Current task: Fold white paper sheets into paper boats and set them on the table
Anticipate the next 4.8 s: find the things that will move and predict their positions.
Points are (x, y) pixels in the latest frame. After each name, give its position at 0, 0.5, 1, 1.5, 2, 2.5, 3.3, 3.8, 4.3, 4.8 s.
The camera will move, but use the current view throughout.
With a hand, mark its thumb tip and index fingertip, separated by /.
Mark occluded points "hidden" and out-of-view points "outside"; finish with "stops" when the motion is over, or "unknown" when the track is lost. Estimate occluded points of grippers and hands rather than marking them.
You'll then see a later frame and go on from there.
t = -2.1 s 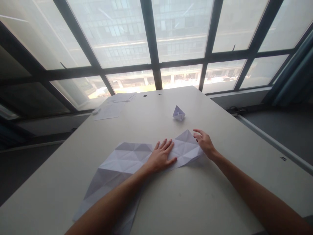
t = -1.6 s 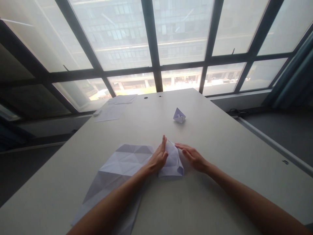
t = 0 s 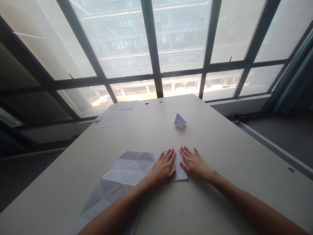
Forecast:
small folded white paper sheet: (178, 165) (176, 165) (177, 165) (177, 165) (178, 163) (177, 164) (181, 158) (177, 159) (178, 158) (181, 158)
left hand: (174, 167)/(177, 153) (172, 166)/(176, 153) (175, 167)/(177, 153) (174, 166)/(175, 152) (177, 169)/(178, 153) (178, 169)/(178, 152) (176, 161)/(171, 148) (172, 155)/(169, 146) (174, 157)/(172, 146) (175, 159)/(178, 147)
right hand: (181, 163)/(179, 150) (176, 173)/(173, 156) (178, 166)/(177, 150) (183, 177)/(176, 161) (179, 166)/(178, 152) (181, 165)/(178, 152) (191, 157)/(188, 147) (182, 163)/(182, 151) (182, 163)/(182, 150) (181, 163)/(183, 143)

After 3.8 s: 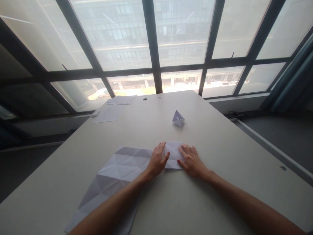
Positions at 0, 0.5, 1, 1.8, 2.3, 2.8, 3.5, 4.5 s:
small folded white paper sheet: (173, 155) (175, 154) (177, 156) (184, 158) (183, 157) (183, 160) (175, 165) (174, 166)
left hand: (169, 152)/(166, 143) (170, 154)/(169, 143) (172, 157)/(175, 144) (172, 158)/(176, 157) (173, 160)/(176, 152) (172, 162)/(177, 157) (173, 159)/(174, 151) (173, 162)/(176, 151)
right hand: (178, 160)/(179, 148) (178, 160)/(179, 147) (177, 160)/(180, 140) (195, 146)/(189, 137) (193, 150)/(189, 145) (192, 152)/(191, 152) (180, 167)/(177, 156) (179, 168)/(176, 153)

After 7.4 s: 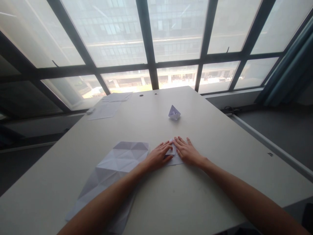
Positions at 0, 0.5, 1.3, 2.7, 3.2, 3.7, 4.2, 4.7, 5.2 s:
small folded white paper sheet: (174, 153) (175, 154) (176, 155) (173, 156) (171, 155) (172, 155) (172, 154) (169, 153) (170, 145)
left hand: (172, 157)/(175, 150) (171, 156)/(176, 147) (171, 158)/(177, 150) (174, 159)/(174, 144) (171, 153)/(163, 140) (173, 157)/(174, 144) (173, 157)/(175, 145) (173, 156)/(176, 146) (169, 152)/(172, 145)
right hand: (177, 150)/(173, 141) (176, 149)/(173, 141) (176, 150)/(174, 145) (175, 150)/(175, 140) (174, 153)/(173, 141) (174, 153)/(172, 142) (183, 144)/(181, 134) (177, 151)/(172, 144) (174, 156)/(176, 153)

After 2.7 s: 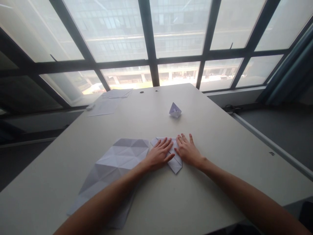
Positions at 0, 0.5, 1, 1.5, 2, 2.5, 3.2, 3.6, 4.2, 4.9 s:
small folded white paper sheet: (173, 153) (171, 152) (172, 152) (173, 151) (169, 150) (170, 142) (172, 143) stops
left hand: (174, 156)/(174, 142) (171, 150)/(164, 138) (173, 154)/(174, 141) (173, 155)/(175, 143) (173, 153)/(176, 144) (169, 149)/(173, 143) (170, 151)/(175, 145) (170, 152)/(176, 146) (170, 153)/(176, 147) (171, 153)/(175, 150)
right hand: (175, 148)/(175, 138) (174, 150)/(173, 139) (174, 151)/(172, 139) (183, 142)/(182, 132) (177, 149)/(173, 142) (174, 153)/(176, 151) (174, 153)/(174, 157) (176, 150)/(172, 148) (176, 148)/(173, 147) (183, 140)/(179, 132)

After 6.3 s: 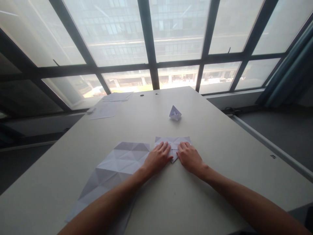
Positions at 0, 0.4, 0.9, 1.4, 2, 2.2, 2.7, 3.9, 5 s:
left hand: (172, 157)/(172, 147) (174, 159)/(174, 144) (173, 157)/(171, 143) (169, 150)/(166, 141) (165, 149)/(165, 140) (164, 147)/(166, 142) (165, 147)/(166, 141) (165, 149)/(164, 145) (163, 141)/(160, 135)
right hand: (177, 152)/(177, 148) (173, 154)/(172, 143) (176, 152)/(179, 140) (178, 150)/(182, 138) (180, 147)/(182, 138) (183, 144)/(182, 139) (184, 149)/(183, 140) (186, 153)/(187, 142) (188, 135)/(189, 136)

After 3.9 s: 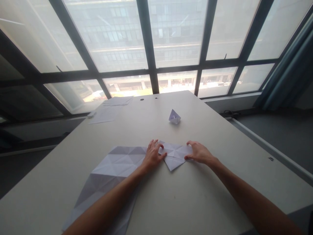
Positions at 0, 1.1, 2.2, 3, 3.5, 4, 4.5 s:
small folded white paper sheet: (174, 154) (174, 146) (174, 141) (174, 144) stops
left hand: (164, 153)/(163, 149) (161, 145)/(158, 138) (160, 147)/(165, 145) (157, 148)/(165, 146) (165, 153)/(167, 148) (162, 146)/(161, 151) (166, 154)/(172, 146)
right hand: (185, 157)/(187, 145) (187, 139)/(187, 139) (189, 142)/(187, 143) (191, 143)/(188, 145) (192, 148)/(188, 149) (188, 144)/(190, 148) (188, 145)/(187, 142)

